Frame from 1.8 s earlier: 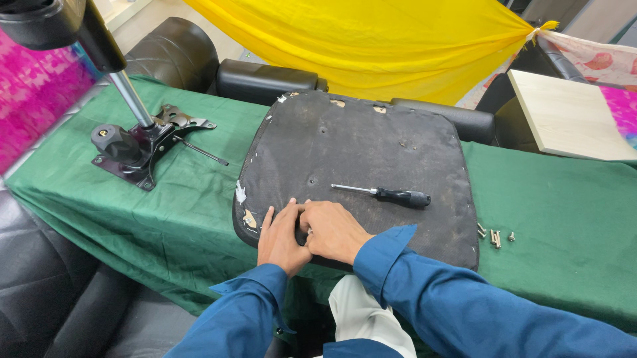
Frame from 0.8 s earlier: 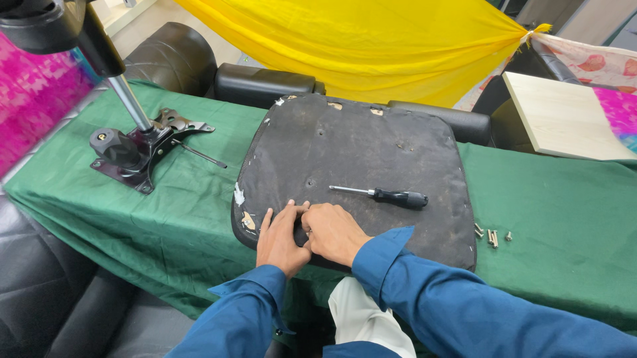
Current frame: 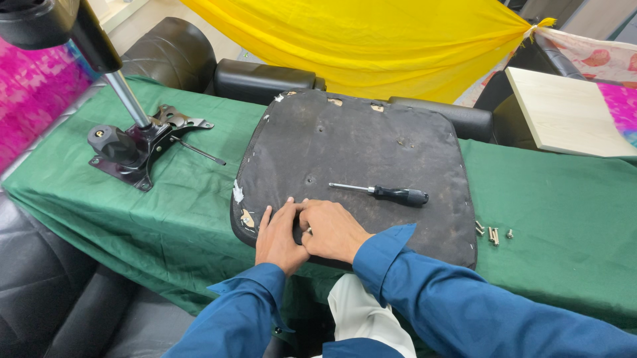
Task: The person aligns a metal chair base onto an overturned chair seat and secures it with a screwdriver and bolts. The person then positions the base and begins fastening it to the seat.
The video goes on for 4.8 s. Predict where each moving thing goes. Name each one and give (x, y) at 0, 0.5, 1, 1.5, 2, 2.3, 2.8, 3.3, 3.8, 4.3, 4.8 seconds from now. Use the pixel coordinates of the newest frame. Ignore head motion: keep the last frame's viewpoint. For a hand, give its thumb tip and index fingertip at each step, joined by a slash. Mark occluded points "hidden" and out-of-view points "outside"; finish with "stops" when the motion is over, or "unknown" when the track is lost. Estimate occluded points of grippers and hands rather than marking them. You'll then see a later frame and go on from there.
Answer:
silver bolt: (309, 230) (308, 232) (309, 232) (309, 231) (310, 231) (311, 232) (313, 226) (313, 229) (309, 230) (313, 199) (442, 184)
right hand: (309, 235)/(311, 233) (313, 234)/(309, 231) (312, 234)/(308, 230) (309, 231)/(311, 229) (313, 234)/(309, 232) (315, 236)/(305, 231) (309, 228)/(312, 224) (315, 234)/(309, 231) (313, 228)/(309, 225) (309, 190)/(308, 182) (441, 186)/(441, 182)

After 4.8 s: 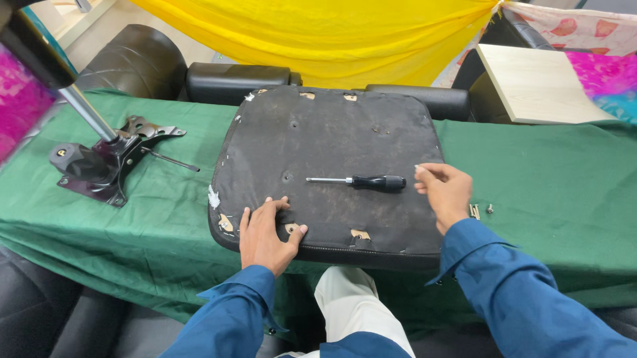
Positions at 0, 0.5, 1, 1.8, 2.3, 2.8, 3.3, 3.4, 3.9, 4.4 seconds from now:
black-handled screwdriver: (366, 182) (366, 182) (366, 182) (341, 169) (276, 178) (271, 177) (278, 178) (280, 176) (296, 176) (281, 170)
silver bolt: (417, 168) (480, 202) (477, 207) (472, 216) stops
left hand: (302, 228)/(285, 206) (303, 228)/(287, 205) (304, 228)/(288, 206) (257, 233)/(224, 214) (244, 237)/(219, 215) (242, 234)/(221, 216) (239, 227)/(224, 215) stops
right hand: (420, 171)/(419, 166) (481, 205)/(485, 203) (473, 198)/(474, 194) (348, 176)/(354, 162) (261, 159)/(273, 135) (262, 171)/(269, 140) (268, 175)/(276, 146) (268, 176)/(278, 145) (286, 176)/(300, 146) (272, 169)/(289, 142)

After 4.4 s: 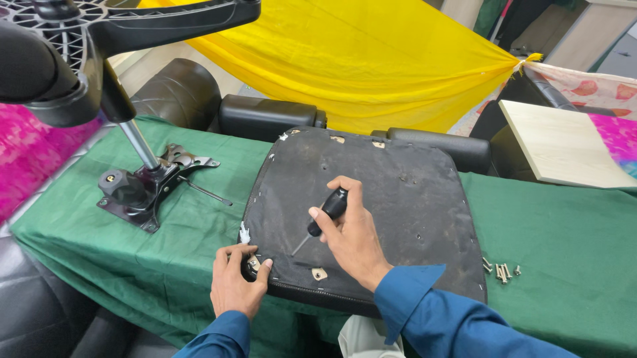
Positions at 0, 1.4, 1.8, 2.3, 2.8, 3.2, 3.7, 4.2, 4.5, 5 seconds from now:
black-handled screwdriver: (324, 216) (266, 223) (252, 226) (254, 224) (253, 225) (252, 228) (253, 225) (249, 224) (251, 228) (258, 228)
right hand: (314, 212)/(331, 187) (255, 226)/(262, 199) (240, 224)/(234, 198) (242, 214)/(238, 200) (243, 213)/(238, 196) (247, 213)/(236, 201) (252, 203)/(241, 194) (251, 204)/(234, 194) (241, 213)/(235, 202) (248, 213)/(244, 203)

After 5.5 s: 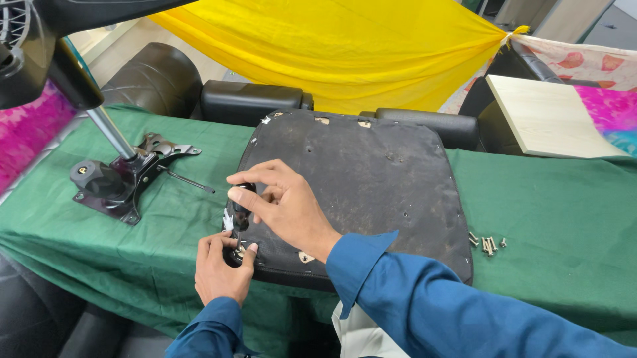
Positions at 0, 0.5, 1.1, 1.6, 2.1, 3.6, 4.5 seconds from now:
right hand: (235, 197)/(229, 185) (228, 201)/(220, 190) (232, 195)/(227, 180) (223, 195)/(218, 183) (229, 190)/(225, 179) (244, 185)/(228, 174) (233, 189)/(227, 176)

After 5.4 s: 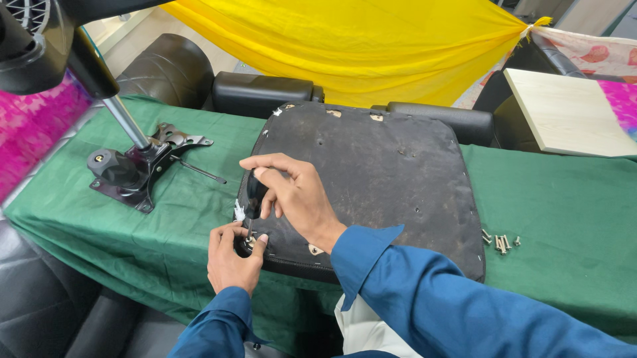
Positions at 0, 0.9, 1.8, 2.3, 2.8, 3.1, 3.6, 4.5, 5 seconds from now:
right hand: (258, 174)/(244, 167) (256, 177)/(247, 161) (247, 175)/(246, 165) (253, 172)/(246, 161) (262, 172)/(248, 157) (243, 179)/(244, 164) (246, 176)/(246, 161) (262, 168)/(249, 159) (260, 167)/(248, 156)

